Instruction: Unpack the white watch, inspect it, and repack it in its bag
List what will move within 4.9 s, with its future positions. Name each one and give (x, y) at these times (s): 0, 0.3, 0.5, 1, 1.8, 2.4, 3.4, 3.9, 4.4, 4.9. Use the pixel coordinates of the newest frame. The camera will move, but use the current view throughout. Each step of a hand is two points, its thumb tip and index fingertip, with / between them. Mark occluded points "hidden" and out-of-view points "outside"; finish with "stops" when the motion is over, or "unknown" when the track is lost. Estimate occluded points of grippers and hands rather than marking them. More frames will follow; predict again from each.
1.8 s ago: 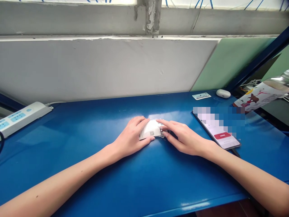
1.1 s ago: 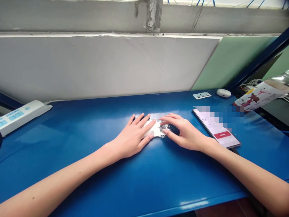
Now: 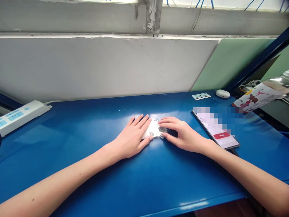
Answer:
clear plastic bag with white card: (154, 129) (153, 129) (153, 129) (153, 129) (152, 129) (153, 130) (152, 114) (154, 127) stops
white wristwatch: hidden hidden hidden hidden hidden hidden (153, 113) (153, 123) stops
left hand: (153, 138)/(153, 121) (153, 138)/(153, 121) (153, 138)/(153, 121) (153, 137)/(154, 121) (153, 138)/(152, 122) (154, 141)/(151, 123) (147, 130)/(136, 102) (150, 143)/(148, 113) (149, 137)/(149, 116) (150, 138)/(147, 116)
right hand: (163, 134)/(156, 128) (163, 135)/(155, 129) (163, 137)/(155, 129) (163, 138)/(153, 128) (160, 151)/(153, 127) (167, 128)/(158, 121) (160, 104)/(158, 106) (157, 115)/(154, 111) (157, 130)/(152, 113) (159, 140)/(155, 111)

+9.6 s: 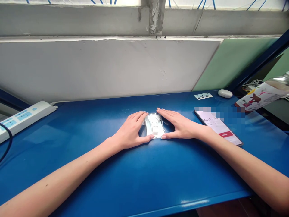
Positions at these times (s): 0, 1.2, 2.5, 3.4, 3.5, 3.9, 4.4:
clear plastic bag with white card: (154, 126) (153, 122) (153, 123) (153, 123) (154, 123) (154, 123) (153, 120)
left hand: (153, 137)/(150, 114) (145, 123)/(146, 115) (152, 134)/(149, 116) (152, 133)/(149, 115) (152, 133)/(148, 115) (151, 132)/(148, 115) (151, 129)/(149, 112)
right hand: (163, 140)/(157, 111) (164, 123)/(159, 111) (164, 133)/(158, 115) (163, 133)/(158, 115) (163, 133)/(159, 115) (164, 136)/(158, 115) (166, 120)/(160, 117)

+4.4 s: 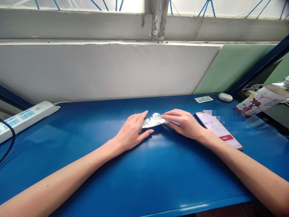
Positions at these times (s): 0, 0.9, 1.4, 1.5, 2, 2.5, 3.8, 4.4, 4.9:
left hand: (152, 131)/(150, 113) (152, 135)/(148, 120) (153, 136)/(147, 120) (152, 136)/(148, 119) (152, 135)/(150, 120) stops
right hand: (166, 122)/(160, 119) (163, 131)/(161, 117) (161, 132)/(160, 118) (160, 131)/(159, 120) (165, 124)/(159, 113) (170, 125)/(157, 116) (167, 127)/(162, 121) (165, 128)/(162, 127) (169, 125)/(165, 122)

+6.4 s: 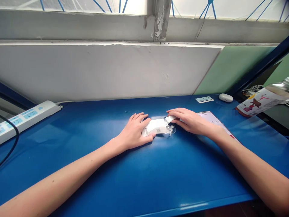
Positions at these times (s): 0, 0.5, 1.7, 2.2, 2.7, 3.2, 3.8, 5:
white wristwatch: (170, 119) (184, 97) (161, 104) (153, 105) (153, 104) (154, 103) (154, 103) (162, 100)
left hand: (154, 136)/(152, 123) (154, 137)/(153, 121) (163, 125)/(169, 133) (164, 121)/(170, 127) (158, 120)/(167, 129) (158, 120)/(167, 130) (161, 120)/(163, 123) (167, 131)/(170, 123)
right hand: (173, 121)/(167, 118) (189, 101)/(182, 96) (156, 95)/(147, 104) (152, 101)/(139, 105) (153, 99)/(140, 104) (156, 96)/(141, 102) (155, 96)/(145, 100) (163, 93)/(152, 91)

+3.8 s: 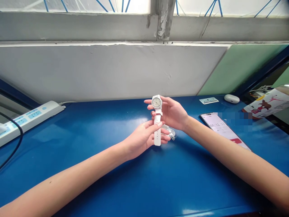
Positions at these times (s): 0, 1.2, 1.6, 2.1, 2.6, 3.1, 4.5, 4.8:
white wristwatch: (157, 104) (165, 101) (158, 107) (156, 113) (160, 111) (160, 113) (163, 127) (169, 123)
left hand: (164, 122)/(166, 124) (171, 134)/(173, 125) (162, 119)/(164, 111) (167, 123)/(170, 126) (169, 125)/(171, 129) (170, 127)/(170, 131) (158, 133)/(167, 124) (162, 140)/(164, 122)
right hand: (158, 97)/(148, 101) (166, 93)/(155, 92) (154, 100)/(152, 105) (150, 104)/(146, 110) (156, 95)/(151, 105) (162, 89)/(147, 101) (173, 132)/(162, 125) (181, 127)/(172, 119)

